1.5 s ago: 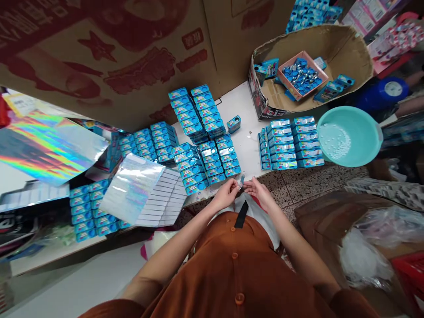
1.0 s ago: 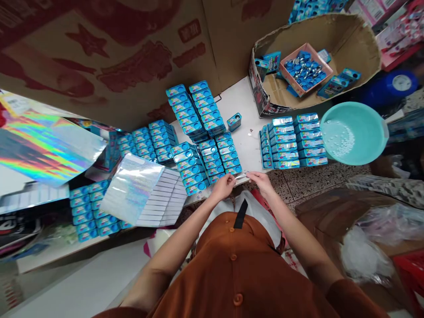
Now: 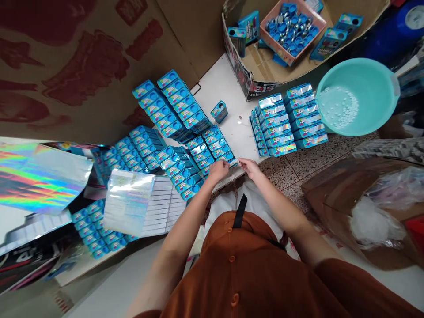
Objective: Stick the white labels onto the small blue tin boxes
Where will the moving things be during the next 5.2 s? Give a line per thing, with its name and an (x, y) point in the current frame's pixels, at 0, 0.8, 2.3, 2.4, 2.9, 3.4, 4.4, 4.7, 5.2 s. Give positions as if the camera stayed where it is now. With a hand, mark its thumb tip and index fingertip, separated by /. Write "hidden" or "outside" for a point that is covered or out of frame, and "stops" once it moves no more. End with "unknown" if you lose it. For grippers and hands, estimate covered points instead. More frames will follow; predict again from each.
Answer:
small shiny label strip: (233, 163) (232, 163) (226, 168) (226, 168) (226, 168) (233, 165) stops
left hand: (228, 164)/(228, 167) (230, 163)/(227, 168) (159, 207)/(155, 205) (160, 208)/(157, 207) (187, 218)/(187, 216) (232, 165)/(229, 164) (227, 166)/(228, 168) (228, 166)/(227, 168) (226, 167)/(223, 168)
right hand: (238, 159)/(239, 160) (235, 159)/(237, 160) (242, 163)/(239, 165) (244, 163)/(240, 164) (239, 164)/(239, 161) (236, 169)/(236, 159) (235, 165)/(233, 158) stops

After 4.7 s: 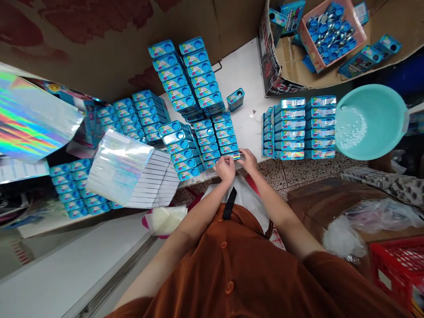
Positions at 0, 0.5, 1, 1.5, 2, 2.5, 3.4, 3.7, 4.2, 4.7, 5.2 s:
holographic label sheet: (119, 167) (119, 167) (119, 167) (129, 169) (107, 226) (103, 243) (103, 250) (104, 250) (110, 247) (124, 219) (111, 163)
small shiny label strip: hidden hidden hidden hidden hidden hidden hidden hidden (60, 276) (82, 276) (203, 220)
left hand: (230, 157)/(229, 160) (228, 158)/(225, 158) (134, 170)/(126, 165) (97, 151)/(96, 149) (71, 237)/(89, 229) (55, 278)/(81, 263) (23, 298)/(68, 272) (18, 307)/(62, 279) (20, 313)/(64, 283) (58, 236)/(86, 224) (115, 141)/(109, 125)
right hand: (237, 158)/(237, 150) (238, 158)/(237, 151) (248, 173)/(252, 164) (226, 187)/(235, 177) (129, 233)/(105, 230) (110, 249)/(70, 255) (91, 269)/(37, 290) (82, 280)/(36, 297) (80, 280)/(58, 286) (95, 279)/(83, 284) (215, 227)/(215, 227)

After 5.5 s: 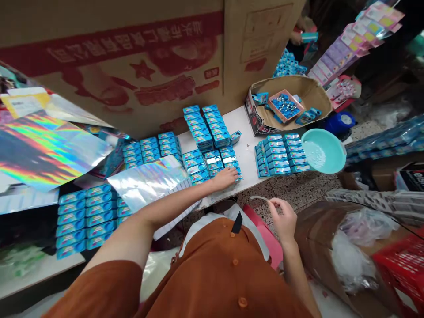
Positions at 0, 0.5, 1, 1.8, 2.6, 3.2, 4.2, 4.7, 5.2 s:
row of small blue tin boxes: (231, 162) (231, 161) (232, 159) (242, 158) (242, 159) (242, 168) (242, 169) (240, 163) (243, 170)
small shiny label strip: (259, 198) (285, 188) (289, 187) (285, 193) (284, 185) (277, 188) (254, 173) (246, 168) (252, 173)
left hand: (235, 180)/(238, 179) (231, 182)/(246, 180) (236, 179)/(246, 178) (251, 167)/(253, 148) (235, 166)/(235, 149) (243, 168)/(231, 165) (249, 163)/(242, 164) (241, 153)/(241, 161) (240, 162)/(241, 166)
right hand: (271, 203)/(270, 204) (292, 197)/(293, 197) (295, 196)/(296, 194) (293, 198)/(295, 195) (291, 192)/(291, 190) (286, 195)/(286, 193) unknown

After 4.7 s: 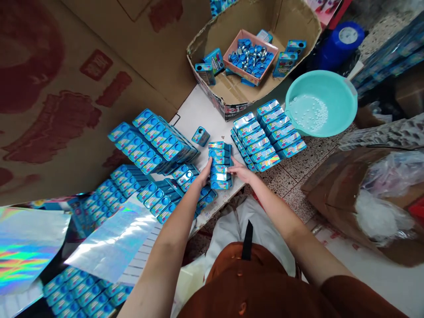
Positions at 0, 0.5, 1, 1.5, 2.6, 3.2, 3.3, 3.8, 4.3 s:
row of small blue tin boxes: (220, 165) (227, 172) stops
small shiny label strip: (227, 171) (236, 176) (243, 177) (249, 196) (228, 200) (224, 195) (223, 195) (224, 195) (226, 194)
left hand: (213, 157)/(221, 162) (217, 168)/(222, 168) (222, 188)/(218, 182) (243, 199)/(244, 197) (219, 200)/(219, 202) (214, 196)/(215, 196) (214, 196)/(215, 196) (215, 196)/(216, 195) (217, 195)/(218, 194)
right hand: (230, 170)/(230, 157) (236, 179)/(235, 167) (244, 182)/(244, 170) (258, 196)/(249, 192) (237, 201)/(241, 198) (232, 195)/(234, 194) stops

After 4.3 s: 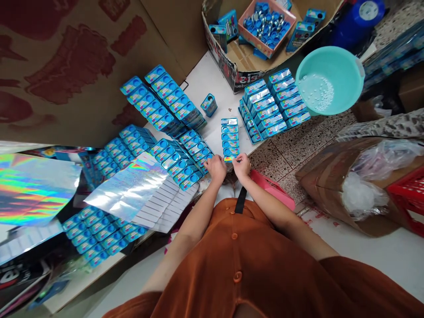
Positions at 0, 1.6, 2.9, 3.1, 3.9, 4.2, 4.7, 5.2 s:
holographic label sheet: (128, 188) (128, 188) (111, 234) (84, 267) (115, 279) (132, 272) (131, 264) (139, 254)
row of small blue tin boxes: (230, 140) (240, 141) stops
small shiny label strip: (230, 159) (252, 156) (214, 198) (214, 198) hidden hidden hidden hidden
small shiny label strip: hidden hidden hidden hidden hidden hidden outside (48, 314)
left hand: (222, 160)/(221, 160) (246, 161)/(243, 155) (65, 225)/(83, 216) (1, 296)/(45, 276) outside outside outside/(66, 306) outside/(69, 301)
right hand: (235, 159)/(236, 159) (258, 145)/(255, 146) (207, 194)/(208, 187) (135, 244)/(114, 245) outside (66, 317)/(73, 307) (66, 310)/outside (77, 305)/outside

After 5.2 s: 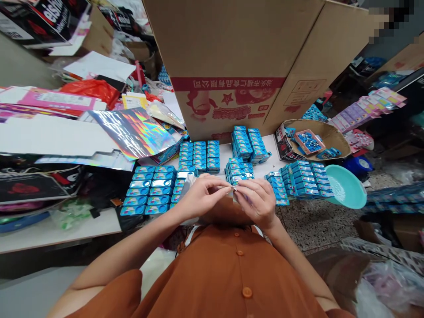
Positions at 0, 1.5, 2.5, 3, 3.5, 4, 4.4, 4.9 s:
holographic label sheet: (220, 208) (223, 166) (223, 166) (223, 166) (223, 166) (223, 166) (222, 167) (224, 184)
small shiny label strip: (234, 188) (279, 178) (274, 177) (273, 177) (274, 178) (276, 175) hidden hidden
left hand: (232, 189)/(234, 192) (273, 177)/(268, 178) (269, 177)/(269, 177) (270, 177)/(269, 177) (270, 179)/(266, 176) (260, 187)/(261, 186) (224, 185)/(226, 182) (225, 167)/(227, 153)
right hand: (240, 195)/(235, 189) (284, 177)/(283, 180) (279, 177)/(279, 178) (279, 177)/(278, 179) (280, 177)/(281, 176) (276, 179)/(273, 179) (239, 164)/(239, 167) (247, 184)/(248, 187)

